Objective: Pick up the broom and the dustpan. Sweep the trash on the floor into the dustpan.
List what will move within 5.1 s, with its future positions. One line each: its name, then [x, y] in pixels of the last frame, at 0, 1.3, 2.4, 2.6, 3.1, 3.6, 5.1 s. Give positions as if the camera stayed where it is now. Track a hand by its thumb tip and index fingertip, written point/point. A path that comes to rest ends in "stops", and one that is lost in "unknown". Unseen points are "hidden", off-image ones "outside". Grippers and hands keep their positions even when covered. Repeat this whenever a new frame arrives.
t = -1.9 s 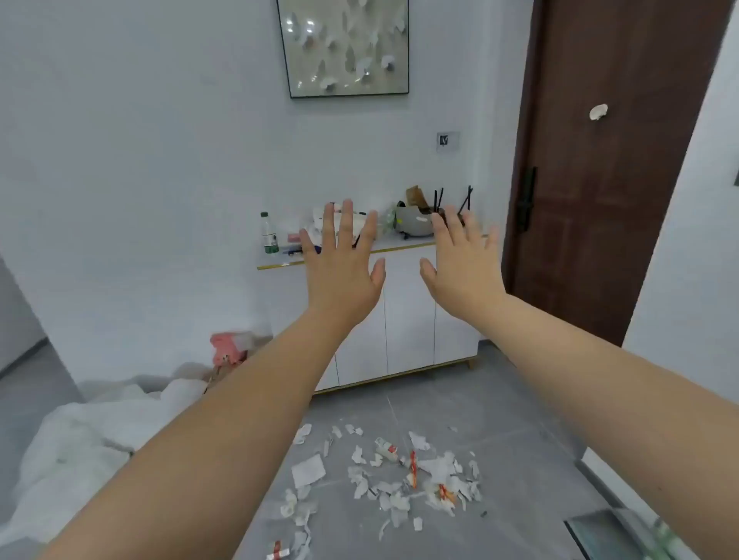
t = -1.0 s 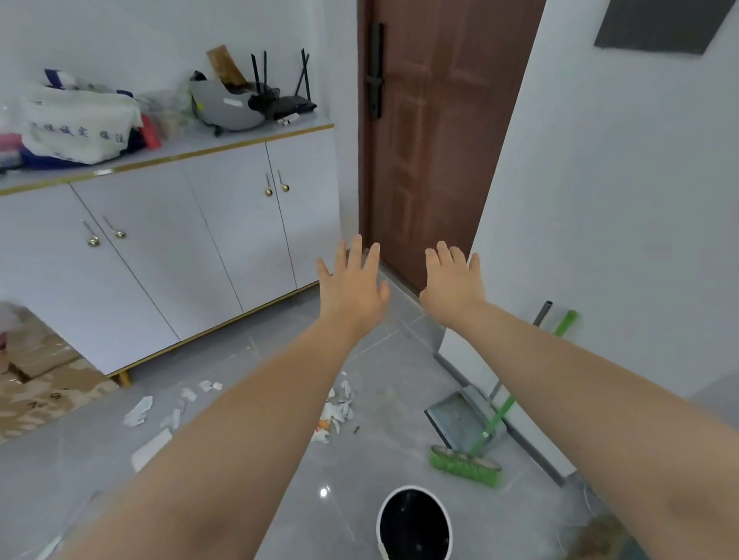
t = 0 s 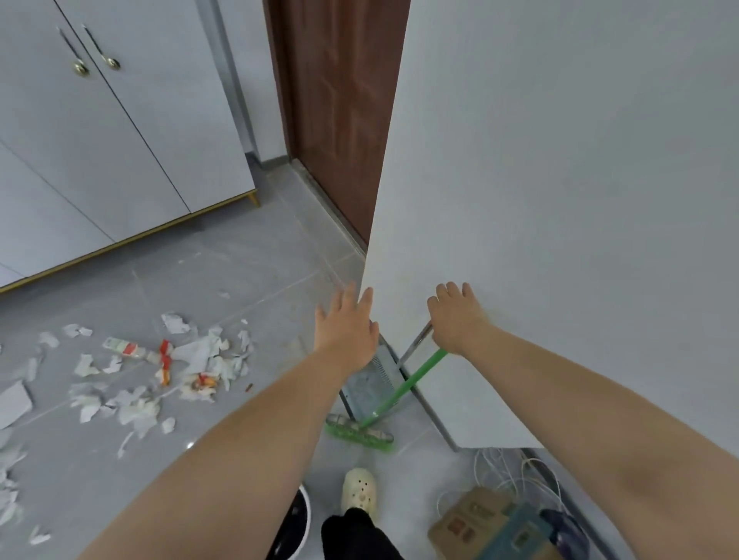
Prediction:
green broom: [393, 401] [394, 391] [274, 255] [235, 250] [116, 304] [88, 363] outside
gray long-handled dustpan: [372, 387] [372, 387] [231, 311] [173, 316] [37, 361] [68, 412] outside
left hand: [371, 318]/[367, 282] [365, 327]/[355, 294] [250, 328]/[263, 330] [204, 329]/[216, 333] [52, 386]/[61, 393] outside unknown
right hand: [438, 326]/[435, 296] [461, 321]/[460, 319] [322, 306]/[321, 308] [264, 323]/[262, 327] [44, 422]/[31, 440] outside outside

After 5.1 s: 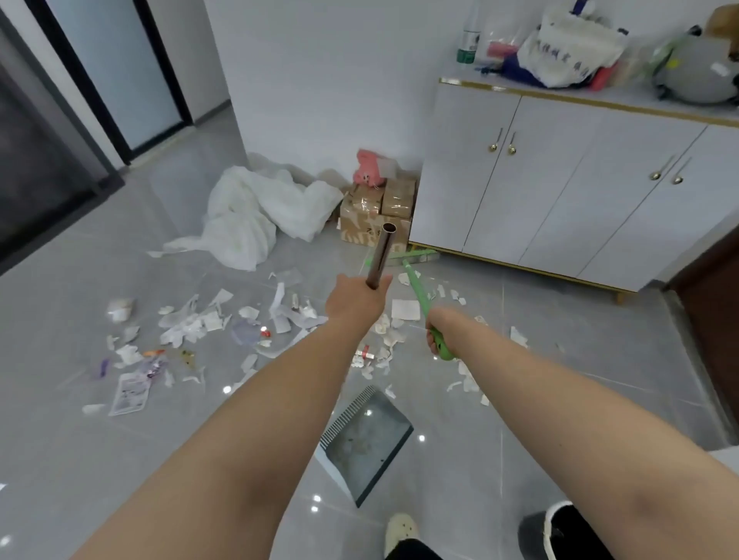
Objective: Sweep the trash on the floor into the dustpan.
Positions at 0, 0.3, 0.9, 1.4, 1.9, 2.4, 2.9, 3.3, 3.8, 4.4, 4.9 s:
green broom: [418, 289] [356, 253] [276, 209] [205, 192] [153, 197] [70, 258] outside outside outside outside outside
gray long-handled dustpan: [360, 441] [301, 412] [258, 284] [189, 247] [107, 268] [17, 322] outside outside outside outside outside
left hand: [387, 269]/[371, 299] [307, 247]/[299, 272] [245, 211]/[243, 220] [181, 177]/[181, 190] [127, 190]/[126, 203] [21, 240]/[24, 259] outside outside outside outside outside
right hand: [429, 332]/[427, 326] [371, 285]/[369, 280] [304, 228]/[301, 227] [216, 216]/[217, 215] [169, 234]/[157, 232] [75, 309]/[67, 310] outside outside outside outside outside

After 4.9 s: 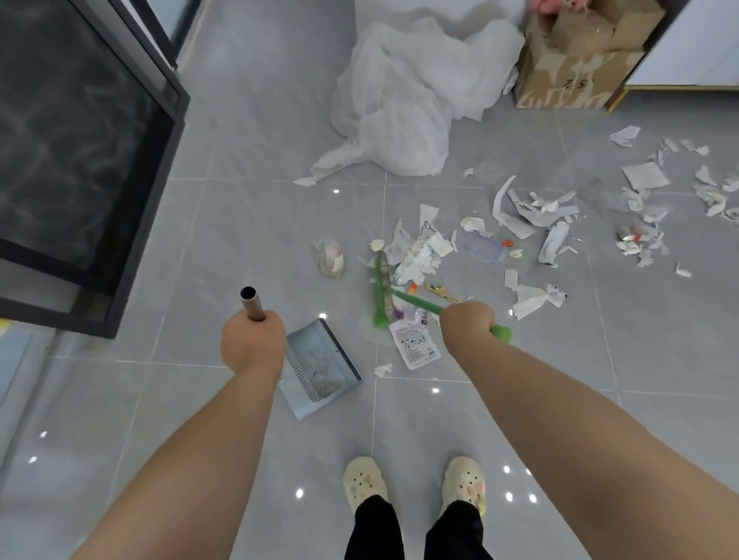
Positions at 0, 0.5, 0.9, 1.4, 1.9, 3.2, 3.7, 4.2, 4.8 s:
green broom: [410, 299] [422, 339] [456, 316] [471, 263] [362, 220] [355, 215] [431, 212] [488, 219] [489, 261]
gray long-handled dustpan: [315, 367] [342, 365] [372, 357] [383, 320] [330, 291] [346, 254] [372, 253] [420, 280] [435, 302]
left hand: [260, 319]/[267, 331] [294, 321]/[302, 333] [314, 315]/[320, 326] [320, 283]/[330, 294] [266, 259]/[273, 272] [286, 225]/[285, 241] [316, 223]/[320, 234] [371, 245]/[377, 258] [380, 238]/[381, 255]
right hand: [465, 332]/[456, 321] [490, 326]/[485, 323] [528, 315]/[521, 316] [551, 280]/[541, 274] [412, 246]/[411, 246] [391, 237]/[389, 239] [472, 238]/[466, 228] [528, 261]/[523, 261] [548, 274]/[554, 286]

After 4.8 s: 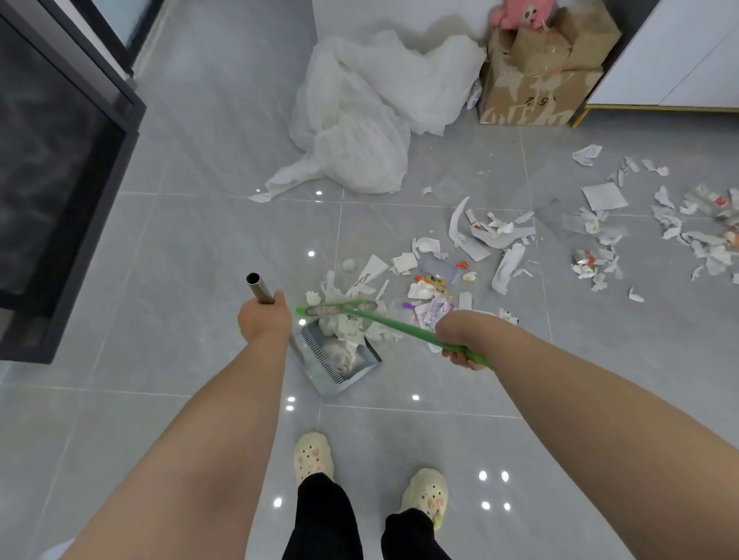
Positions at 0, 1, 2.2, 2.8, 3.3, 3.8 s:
green broom: [383, 321] [348, 339] [336, 343] [341, 332] [343, 358] [375, 355]
gray long-handled dustpan: [335, 358] [298, 365] [291, 363] [294, 363] [299, 371] [327, 367]
bunch of white paper scraps: [349, 314] [349, 314] [349, 314] [349, 314] [296, 359] [325, 353]
crumpled clear plastic bag: [338, 354] [338, 354] [338, 354] [338, 354] [277, 376] [317, 410]
left hand: [276, 289]/[279, 307] [240, 314]/[246, 321] [247, 306]/[243, 309] [248, 310]/[246, 314] [256, 310]/[253, 312] [270, 306]/[266, 306]
right hand: [442, 338]/[446, 353] [404, 356]/[401, 366] [388, 355]/[390, 371] [386, 359]/[389, 367] [398, 378]/[396, 388] [439, 378]/[438, 392]

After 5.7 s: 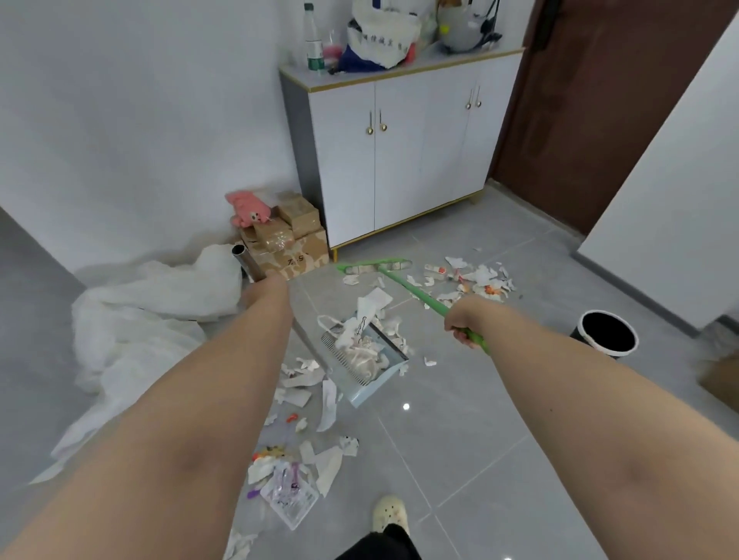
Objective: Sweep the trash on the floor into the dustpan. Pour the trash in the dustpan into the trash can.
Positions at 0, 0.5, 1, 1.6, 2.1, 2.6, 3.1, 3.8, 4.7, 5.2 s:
green broom: [410, 288] [512, 229] [621, 215] [659, 203] [717, 230] outside [735, 261] [722, 253] outside outside
gray long-handled dustpan: hidden [459, 283] [570, 259] [625, 235] [671, 241] [710, 254] [708, 254] [690, 246] [702, 247] [715, 252]
bunch of white paper scraps: hidden [470, 253] [596, 230] [649, 207] [705, 217] outside outside outside outside outside
crumpled clear plastic bag: hidden [466, 277] [583, 253] [635, 231] [683, 240] [725, 255] [722, 255] [710, 245] [710, 251] [711, 257]
right hand: [456, 323]/[459, 321] [546, 264]/[542, 262] [645, 248]/[651, 247] [679, 226]/[691, 225] outside outside [737, 277]/outside [736, 272]/outside outside outside

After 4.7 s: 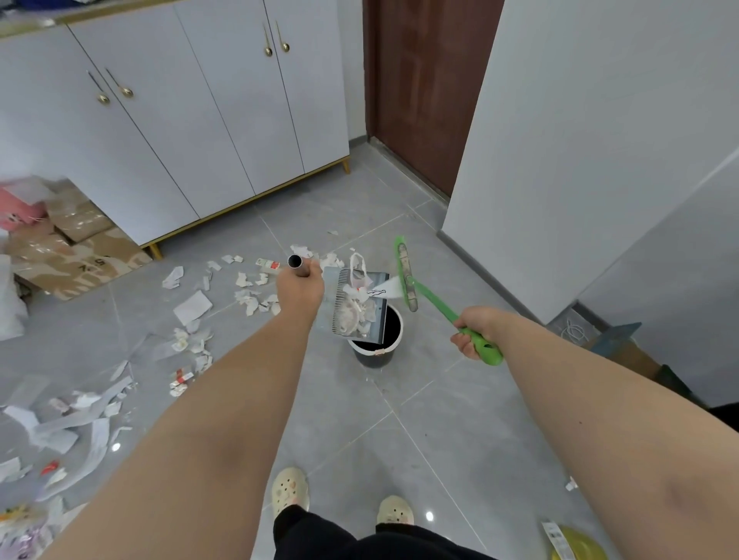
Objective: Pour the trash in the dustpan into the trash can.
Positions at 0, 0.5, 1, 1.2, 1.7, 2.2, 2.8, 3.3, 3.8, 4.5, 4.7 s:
green broom: [432, 298] [424, 309] [418, 313] [415, 313] [422, 319] [419, 333] [413, 342] [423, 347] [446, 325] [419, 308] [420, 306]
gray long-handled dustpan: [356, 305] [364, 315] [361, 313] [358, 315] [359, 313] [345, 308] [328, 300] [323, 296] [335, 295] stops
bunch of white paper scraps: [360, 298] [365, 306] [367, 301] [360, 303] [361, 311] [356, 317] [348, 320] [348, 334] [354, 331] [362, 334] [358, 335]
crumpled clear plastic bag: [350, 316] [351, 325] [345, 325] [343, 325] [349, 326] [346, 322] [337, 310] [337, 301] [348, 302] [356, 307] [352, 308]
left hand: [311, 264]/[315, 275] [349, 285]/[348, 301] [343, 318]/[357, 312] [344, 287]/[344, 297] [331, 302]/[333, 296] [328, 326]/[328, 318] [321, 326]/[324, 319] [318, 318]/[318, 311] [332, 323]/[333, 316] [334, 321]/[332, 316] [330, 316]/[328, 312]
right hand: [456, 329]/[455, 337] [454, 343]/[452, 350] [446, 353]/[444, 359] [441, 354]/[439, 360] [449, 358]/[447, 363] [445, 370]/[443, 374] [446, 380]/[446, 383] [459, 374]/[448, 364] [469, 359]/[473, 355] [461, 362]/[460, 360] [465, 359]/[465, 360]

